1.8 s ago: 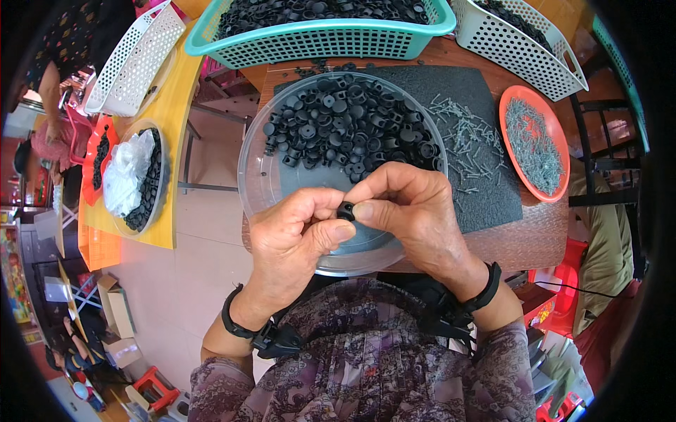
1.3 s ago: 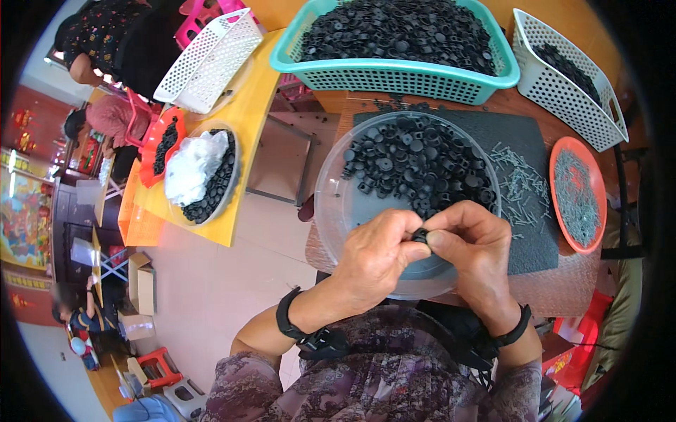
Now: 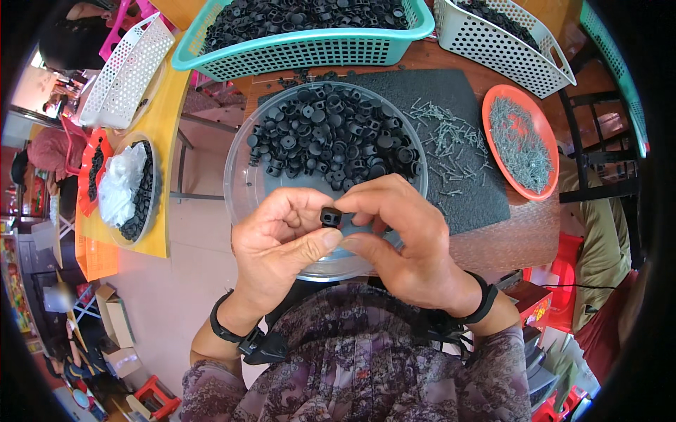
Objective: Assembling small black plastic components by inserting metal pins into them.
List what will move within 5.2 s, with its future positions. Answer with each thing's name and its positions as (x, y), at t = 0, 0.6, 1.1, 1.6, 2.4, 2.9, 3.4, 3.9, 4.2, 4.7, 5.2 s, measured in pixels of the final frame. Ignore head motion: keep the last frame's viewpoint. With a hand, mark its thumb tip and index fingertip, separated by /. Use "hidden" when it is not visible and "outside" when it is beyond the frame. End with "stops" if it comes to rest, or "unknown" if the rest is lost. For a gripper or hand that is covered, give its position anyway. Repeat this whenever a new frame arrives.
black plastic cord lock: (331, 217) (355, 218) hidden hidden hidden hidden hidden hidden hidden hidden hidden
small black plastic plunger cap: hidden hidden (276, 240) (301, 240) (340, 239) (330, 246) (324, 236) (335, 241) (337, 241) (340, 238) (341, 252)
small metal spring pin: hidden hidden hidden hidden hidden hidden hidden hidden (404, 212) (349, 237) (341, 237)
left hand: (335, 230)/(326, 205) (352, 227)/(350, 212) (252, 205)/(249, 187) (281, 248)/(282, 231) (349, 256)/(335, 227) (332, 252)/(329, 229) (330, 244)/(328, 223) (328, 247)/(330, 222) (331, 245)/(331, 227) (332, 247)/(333, 225) (337, 260)/(337, 239)
right hand: (353, 242)/(349, 206) (361, 227)/(365, 205) (487, 63)/(494, 71) (491, 9)/outside (353, 246)/(354, 230) (354, 245)/(357, 231) (449, 214)/(455, 204) (447, 214)/(450, 204) (416, 223)/(413, 207) (358, 244)/(363, 233) (357, 256)/(359, 243)

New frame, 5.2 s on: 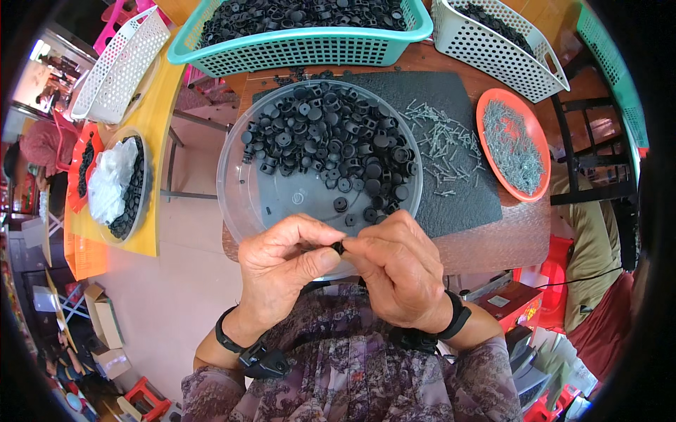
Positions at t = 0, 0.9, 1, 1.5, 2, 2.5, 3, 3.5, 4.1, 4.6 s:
small black plastic plunger cap: (337, 248) (314, 233) (313, 232) (319, 232) (320, 226) (323, 224) (323, 219) stops
small metal spring pin: (339, 231) (325, 231) (326, 230) (331, 230) (332, 224) (333, 222) (331, 216) (327, 211) hidden hidden
black plastic cord lock housing: hidden hidden hidden (351, 218) (342, 219) (338, 218) (337, 212) (333, 208) (329, 213) (327, 210)
left hand: (335, 255)/(335, 233) (313, 239)/(307, 220) (315, 239)/(306, 221) (319, 239)/(309, 220) (322, 240)/(312, 215) (326, 236)/(313, 218) (328, 231)/(314, 216) (326, 226)/(311, 213) (328, 230)/(311, 213) (328, 230)/(311, 199)
right hand: (354, 252)/(357, 238) (388, 232)/(395, 221) (385, 235)/(391, 222) (363, 232)/(356, 208) (353, 219)/(339, 204) (346, 227)/(339, 198) (348, 217)/(338, 192) (344, 212)/(335, 188) (341, 212)/(333, 191) (339, 209)/(333, 188)

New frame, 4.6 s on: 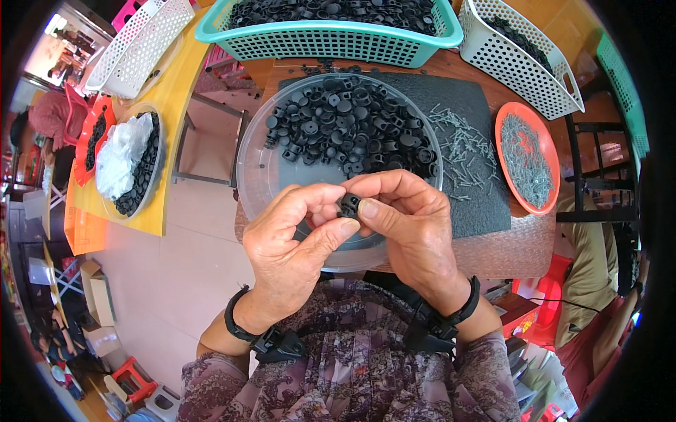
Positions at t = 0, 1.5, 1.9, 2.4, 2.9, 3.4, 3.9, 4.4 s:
black plastic cord lock housing: (351, 205) (356, 208) (353, 214) (353, 211) (366, 211) (502, 108) hidden hidden
small black plastic plunger cap: (360, 196) (360, 196) (360, 196) (360, 196) (360, 196) (360, 196) (360, 196) (365, 218)
left hand: (349, 225)/(336, 192) (364, 228)/(346, 201) (364, 232)/(349, 206) (351, 224)/(340, 212) (356, 219)/(366, 190) (321, 208)/(323, 187) (357, 227)/(364, 211) (359, 229)/(364, 211)
right hand: (362, 204)/(359, 183) (367, 210)/(364, 200) (367, 213)/(372, 206) (372, 233)/(373, 203) (373, 231)/(386, 197) (493, 111)/(500, 106) (504, 18)/(511, 14) (421, 203)/(424, 191)

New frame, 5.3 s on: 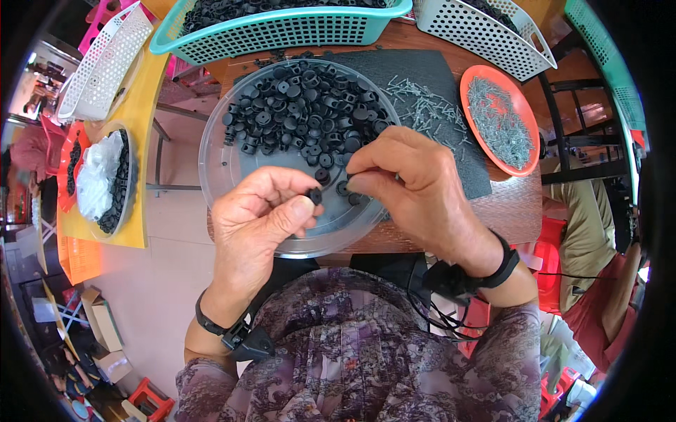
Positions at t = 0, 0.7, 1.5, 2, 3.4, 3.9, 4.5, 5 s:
small black plastic plunger cap: (314, 196) (311, 203) (303, 198) (308, 201) (298, 201) (299, 201) (284, 180) (283, 181)
small metal spring pin: hidden hidden (322, 193) (318, 204) (312, 201) (314, 200) (297, 178) (294, 179)
left hand: (313, 201)/(314, 184) (310, 208)/(306, 191) (299, 202)/(299, 186) (305, 208)/(302, 186) (300, 207)/(296, 193) (302, 209)/(298, 195) (285, 188)/(279, 170) (278, 189)/(276, 172)
right hand: (365, 182)/(370, 174) (367, 214)/(366, 200) (342, 203)/(347, 190) (335, 203)/(335, 200) (342, 141)/(339, 120) (345, 144)/(341, 133) (320, 195)/(315, 167) (315, 201)/(310, 176)

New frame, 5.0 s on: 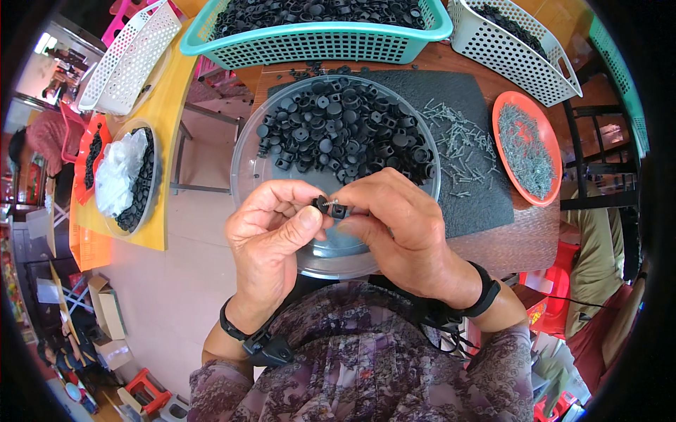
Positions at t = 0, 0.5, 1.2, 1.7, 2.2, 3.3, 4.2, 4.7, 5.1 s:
small black plastic plunger cap: (320, 204) (321, 206) (330, 208) (333, 209) (333, 211) (333, 209) (340, 210) stops
black plastic cord lock housing: (339, 211) (349, 200) (347, 203) (346, 203) (345, 205) (340, 207) (345, 209) stops
left hand: (316, 212)/(312, 193) (318, 211)/(314, 192) (335, 223)/(316, 199) (338, 221)/(327, 200) (341, 221)/(326, 204) (343, 227)/(328, 195) (352, 227)/(336, 201) (357, 223)/(333, 206) (358, 229)/(332, 205)
right hand: (349, 223)/(347, 201) (357, 213)/(353, 189) (359, 211)/(351, 185) (359, 211)/(349, 183) (358, 210)/(348, 188) (354, 205)/(347, 191) (357, 210)/(352, 198) (357, 205)/(359, 194) (358, 207)/(359, 199)

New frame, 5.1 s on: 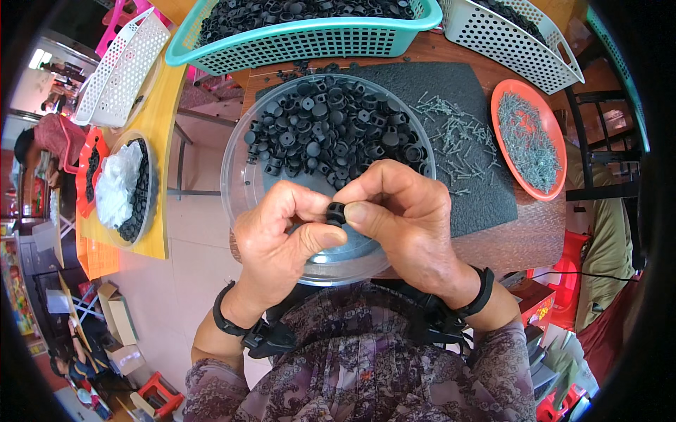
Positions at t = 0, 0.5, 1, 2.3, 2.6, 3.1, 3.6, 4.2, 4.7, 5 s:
small black plastic plunger cap: hidden hidden hidden (349, 201) (349, 201) (346, 205) (332, 208) (314, 212) (319, 214) (323, 214)
left hand: (348, 236)/(322, 211) (344, 239)/(318, 210) (354, 237)/(323, 220) (311, 225)/(305, 195) (331, 225)/(339, 199) (339, 210)/(339, 196) (324, 217)/(320, 206) (310, 222)/(306, 208) (315, 221)/(306, 195) (319, 222)/(318, 202)
right hand: (348, 213)/(348, 204) (349, 220)/(349, 212) (351, 219)/(353, 215) (505, 43)/(506, 34) outside (495, 13)/(495, 15) (354, 212)/(351, 194) (339, 215)/(333, 200) (333, 213)/(330, 206) (337, 212)/(341, 199)

